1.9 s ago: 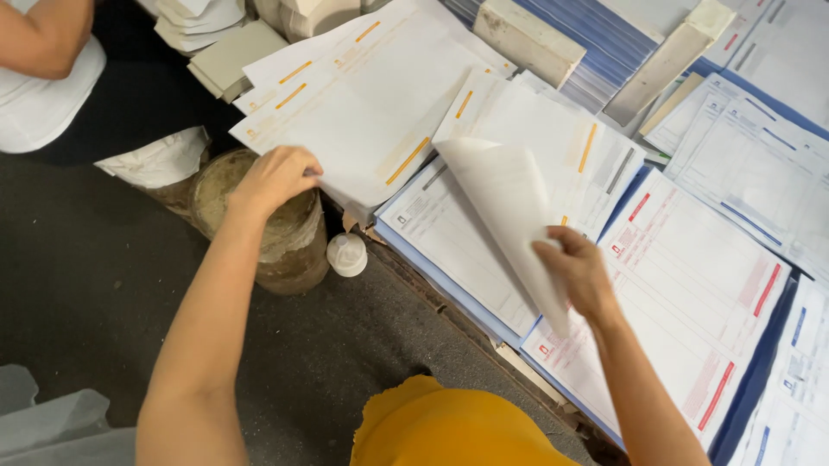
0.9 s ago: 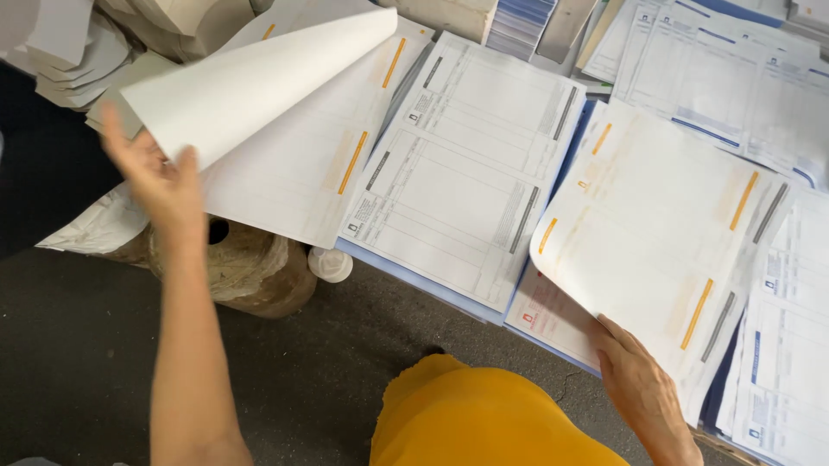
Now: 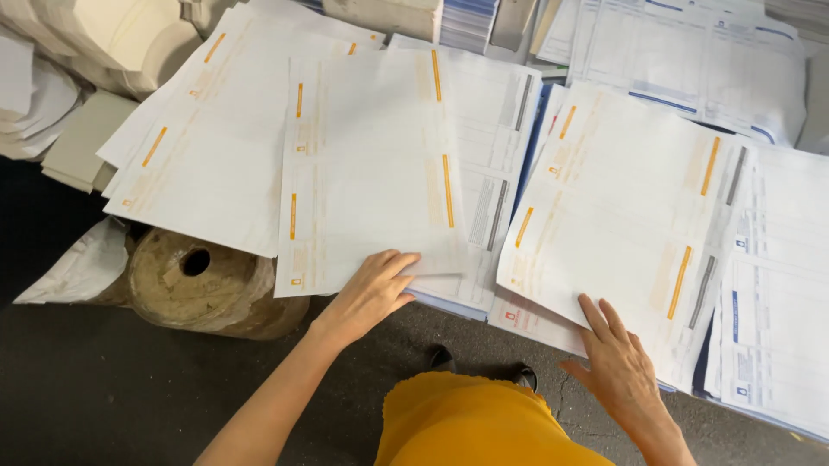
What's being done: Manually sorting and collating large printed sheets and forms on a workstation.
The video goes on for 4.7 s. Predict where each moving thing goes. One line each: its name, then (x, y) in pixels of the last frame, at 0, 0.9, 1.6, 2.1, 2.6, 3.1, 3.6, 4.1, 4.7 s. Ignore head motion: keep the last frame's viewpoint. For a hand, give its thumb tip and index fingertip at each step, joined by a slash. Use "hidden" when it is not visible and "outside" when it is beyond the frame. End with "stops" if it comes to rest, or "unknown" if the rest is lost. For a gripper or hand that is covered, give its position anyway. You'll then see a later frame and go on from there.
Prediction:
bundle of collated printed forms: (622, 214) (631, 227) outside (818, 267) (815, 272) outside outside outside outside
set of orange, red and blue forms: (369, 168) (378, 168) (489, 153) (546, 207) (584, 219) (741, 271) (766, 287) (783, 277) outside
left hand: (409, 297)/(411, 274) (390, 251)/(380, 256) (524, 283)/(560, 272) (576, 325)/(577, 322) (561, 282)/(558, 276) (784, 378)/outside (815, 411)/(811, 407) (815, 402)/(803, 394) outside
right hand: (564, 361)/(577, 328) (622, 315)/(654, 277) outside/(815, 319) (757, 407)/(769, 396) (806, 404)/(798, 401) outside outside outside outside

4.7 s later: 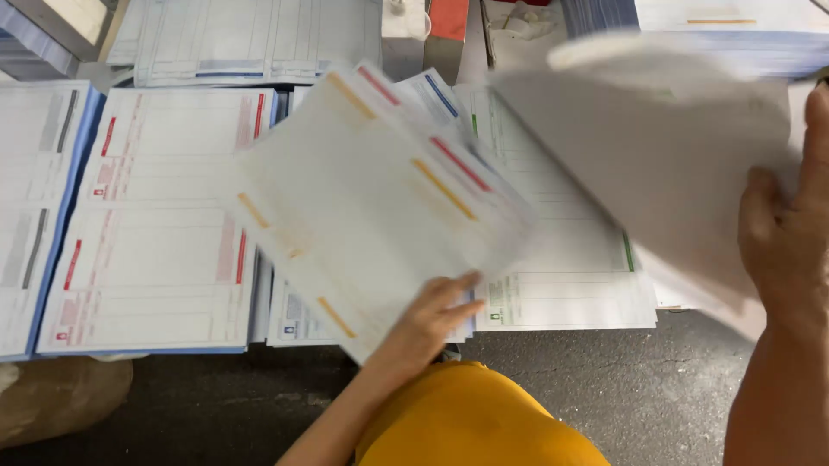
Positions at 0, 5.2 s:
left hand: (445, 321)/(478, 302) outside

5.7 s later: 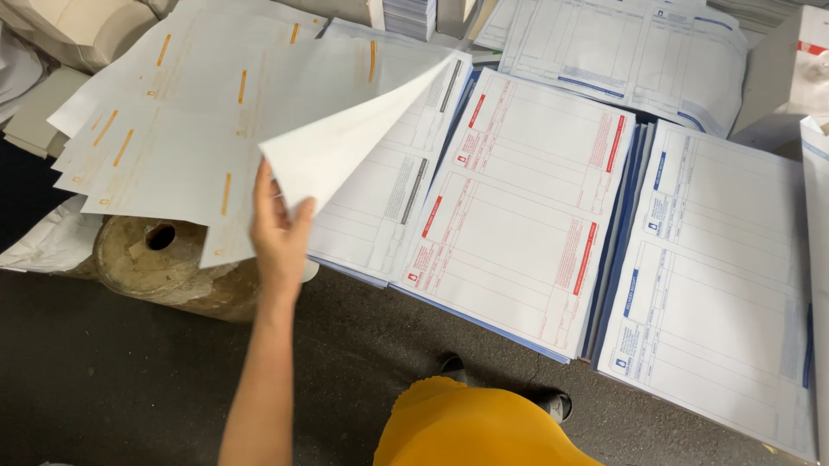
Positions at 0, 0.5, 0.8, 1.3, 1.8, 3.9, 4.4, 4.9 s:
set of orange, gray and red forms: (311, 129) (481, 186) (491, 190) (633, 232) (660, 275) hidden hidden hidden
left hand: (309, 199)/(276, 163) (502, 323)/(512, 310) (497, 313)/(493, 311) (688, 370)/(715, 365) (702, 386)/(686, 381) unknown

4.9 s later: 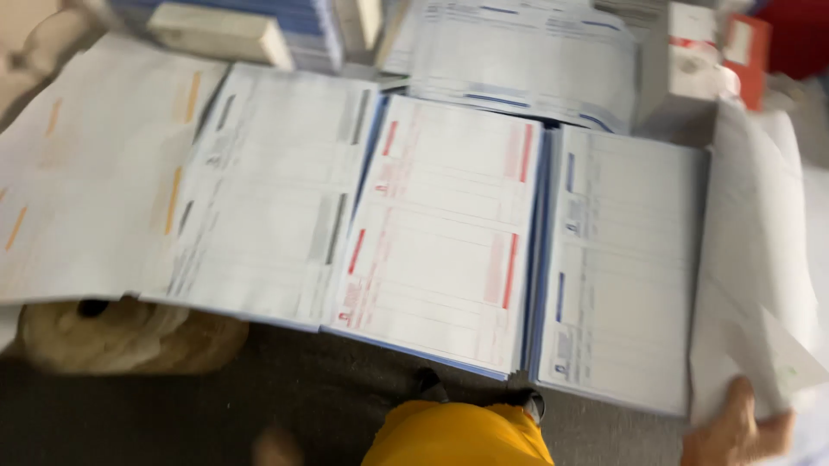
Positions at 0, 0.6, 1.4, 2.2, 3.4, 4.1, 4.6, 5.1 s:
bundle of collated printed forms: (758, 259) (714, 254) (698, 267) (703, 256) (740, 295) outside outside outside
set of multicolored printed forms: (104, 175) (117, 174) (120, 191) (273, 189) (400, 228) (439, 233) (566, 266) (562, 257)
left hand: (236, 447)/(219, 441) (104, 290)/(101, 284) (104, 274)/(101, 234) (237, 282)/(225, 267) (422, 341)/(420, 340) (506, 335)/(549, 327) (632, 406)/(634, 394) (638, 378)/(626, 374)
right hand: (739, 390)/(763, 371) (718, 348)/(732, 334) (696, 353)/(711, 336) (694, 356)/(704, 347) (691, 347)/(697, 350) outside outside outside

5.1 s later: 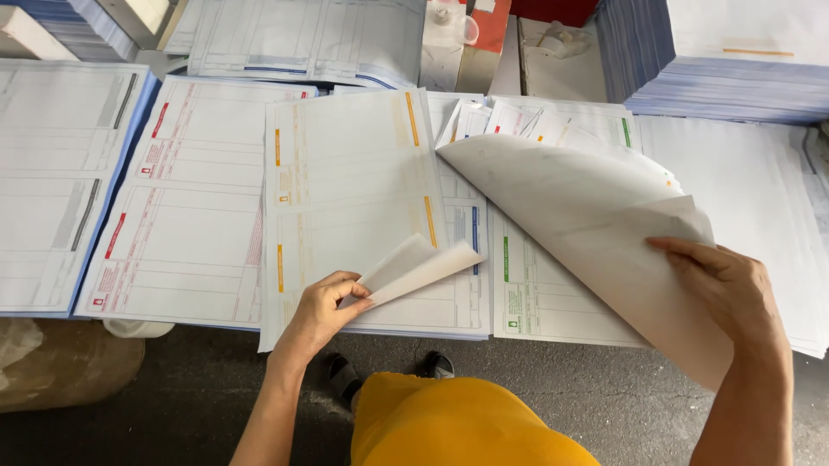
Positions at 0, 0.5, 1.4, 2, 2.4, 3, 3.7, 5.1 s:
bundle of collated printed forms: (609, 227) (711, 93) (530, 246) (491, 146) (527, 146) (512, 152) (517, 137) (553, 154)
set of multicolored printed forms: (356, 214) (421, 203) (504, 179) hidden hidden hidden hidden hidden
left hand: (375, 307)/(368, 306) (469, 306)/(492, 297) (537, 288)/(529, 287) (461, 189)/(445, 163) (302, 154)/(282, 144) (340, 152)/(339, 127) (335, 147)/(295, 93) (354, 173)/(297, 125)
right hand: (672, 261)/(660, 241) (650, 229)/(646, 174) (587, 236)/(551, 230) (590, 154)/(569, 135) (686, 135)/(749, 76) (681, 181)/(688, 169) (701, 182)/(760, 147) (625, 199)/(628, 186)

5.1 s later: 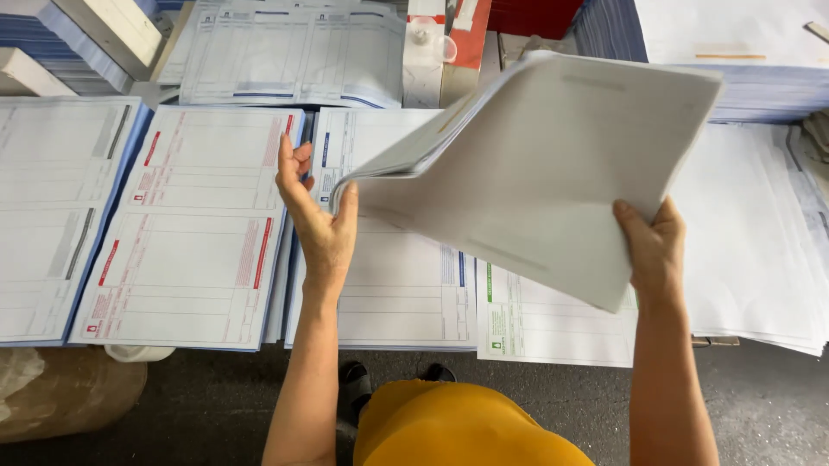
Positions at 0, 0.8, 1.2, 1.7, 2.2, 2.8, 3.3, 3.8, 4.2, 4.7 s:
bundle of collated printed forms: (544, 175) (742, 236) (725, 236) (636, 234) hidden hidden hidden hidden hidden hidden
orange-printed form sheet: hidden hidden hidden outside outside outside (30, 213) (51, 197) (49, 201) (64, 189)
left hand: (355, 194)/(299, 150) (386, 258)/(386, 243) (385, 262)/(384, 244) (253, 262)/(249, 239) outside outside (25, 315)/(19, 294) outside outside outside
right hand: (620, 209)/(623, 196) (801, 318)/outside (758, 292)/(784, 301) (426, 272)/(416, 260) (392, 270)/(386, 260) (354, 254)/(349, 242) (99, 279)/(41, 269) (5, 302)/outside (19, 318)/(19, 314) outside/(28, 276)

